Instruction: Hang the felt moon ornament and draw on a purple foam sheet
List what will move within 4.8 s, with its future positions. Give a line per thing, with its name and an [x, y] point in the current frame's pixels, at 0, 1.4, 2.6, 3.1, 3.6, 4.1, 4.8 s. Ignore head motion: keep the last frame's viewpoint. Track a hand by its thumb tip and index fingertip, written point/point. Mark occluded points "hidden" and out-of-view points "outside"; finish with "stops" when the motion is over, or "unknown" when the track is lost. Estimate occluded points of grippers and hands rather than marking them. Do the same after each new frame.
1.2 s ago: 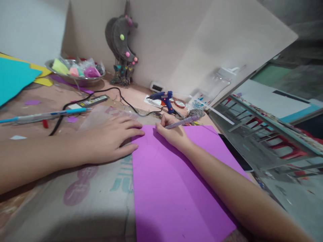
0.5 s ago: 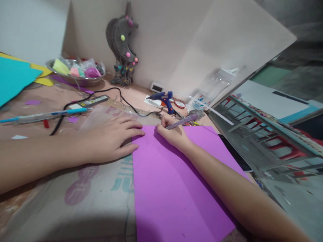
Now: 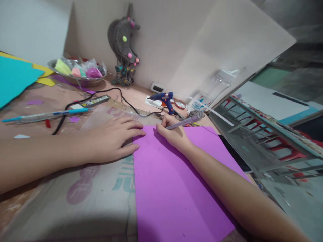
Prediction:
lavender pen: [181, 123] [184, 126] [186, 129] [185, 130] [187, 133] [188, 138] [179, 129]
right hand: [158, 124]/[166, 128] [159, 128]/[168, 131] [161, 130]/[169, 134] [160, 130]/[169, 134] [161, 135]/[170, 138] [159, 138]/[170, 143] [170, 117]/[164, 116]

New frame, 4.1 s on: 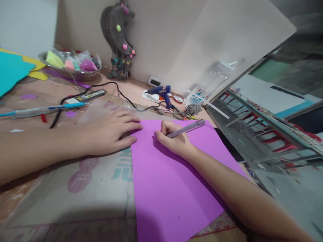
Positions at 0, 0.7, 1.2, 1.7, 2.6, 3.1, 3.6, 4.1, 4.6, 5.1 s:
lavender pen: [184, 130] [177, 122] [172, 118] [186, 143] [173, 140] [170, 140] [181, 122] [186, 127] [183, 121] [182, 121]
right hand: [156, 131]/[167, 135] [168, 111]/[162, 109] [161, 112]/[158, 113] [161, 138]/[160, 138] [156, 130]/[155, 132] [157, 126]/[157, 128] [180, 101]/[161, 116] [157, 121]/[165, 122] [158, 120]/[167, 124] [158, 120]/[166, 125]

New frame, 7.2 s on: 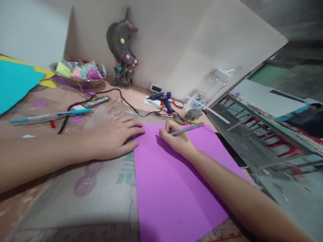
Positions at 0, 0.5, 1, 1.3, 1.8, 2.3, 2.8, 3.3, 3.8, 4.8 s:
purple foam sheet: [181, 182] [181, 182] [181, 182] [181, 182] [181, 182] [185, 183] [191, 181] [213, 177] [216, 185] [185, 180]
lavender pen: [186, 130] [185, 132] [187, 134] [187, 136] [181, 130] [179, 131] [182, 131] [205, 124] [204, 124] [187, 129]
left hand: [139, 141]/[144, 134] [139, 141]/[144, 134] [139, 142]/[144, 134] [139, 141]/[144, 134] [139, 142]/[143, 134] [139, 136]/[141, 125] [140, 136]/[141, 118] [137, 120]/[137, 110] [128, 108]/[135, 116] [132, 112]/[136, 120]
right hand: [160, 130]/[168, 134] [160, 132]/[169, 136] [159, 134]/[169, 138] [157, 136]/[168, 139] [172, 119]/[167, 116] [170, 121]/[167, 120] [172, 119]/[172, 121] [194, 101]/[194, 109] [192, 104]/[193, 109] [177, 115]/[177, 119]

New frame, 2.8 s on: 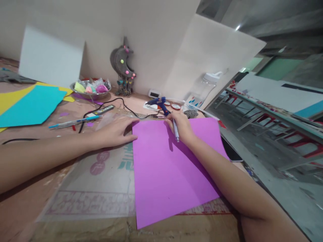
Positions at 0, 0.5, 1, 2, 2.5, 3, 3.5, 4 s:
purple foam sheet: [178, 167] [185, 156] [184, 160] [171, 164] [172, 164] [172, 164] [173, 161] [169, 173]
lavender pen: [176, 130] [189, 121] [187, 121] [179, 127] [172, 130] [173, 130] [179, 129] [171, 135]
left hand: [138, 134]/[139, 120] [134, 121]/[135, 114] [127, 112]/[133, 118] [130, 115]/[134, 122] [131, 117]/[133, 111] [131, 118]/[133, 112] [137, 127]/[129, 134] [137, 126]/[135, 130]
right hand: [166, 120]/[167, 121] [177, 103]/[180, 110] [175, 105]/[178, 110] [170, 116]/[170, 119] [165, 123]/[164, 125] [166, 122]/[165, 123] [171, 112]/[170, 115] [164, 118]/[161, 122]

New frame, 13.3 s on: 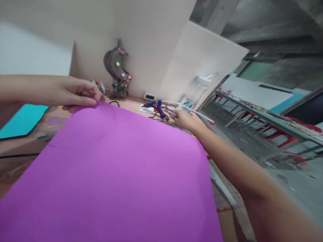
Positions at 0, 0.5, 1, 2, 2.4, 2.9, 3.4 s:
purple foam sheet: [157, 181] [145, 171] [170, 174] [171, 178] stops
lavender pen: [172, 112] [173, 116] [146, 143] [139, 157] [142, 150] [143, 137] [142, 133]
right hand: [170, 118]/[168, 117] [175, 120]/[174, 116] [148, 150]/[147, 148] [147, 157]/[148, 159] [147, 153]/[148, 153] [146, 143]/[148, 143] [147, 141]/[148, 142]

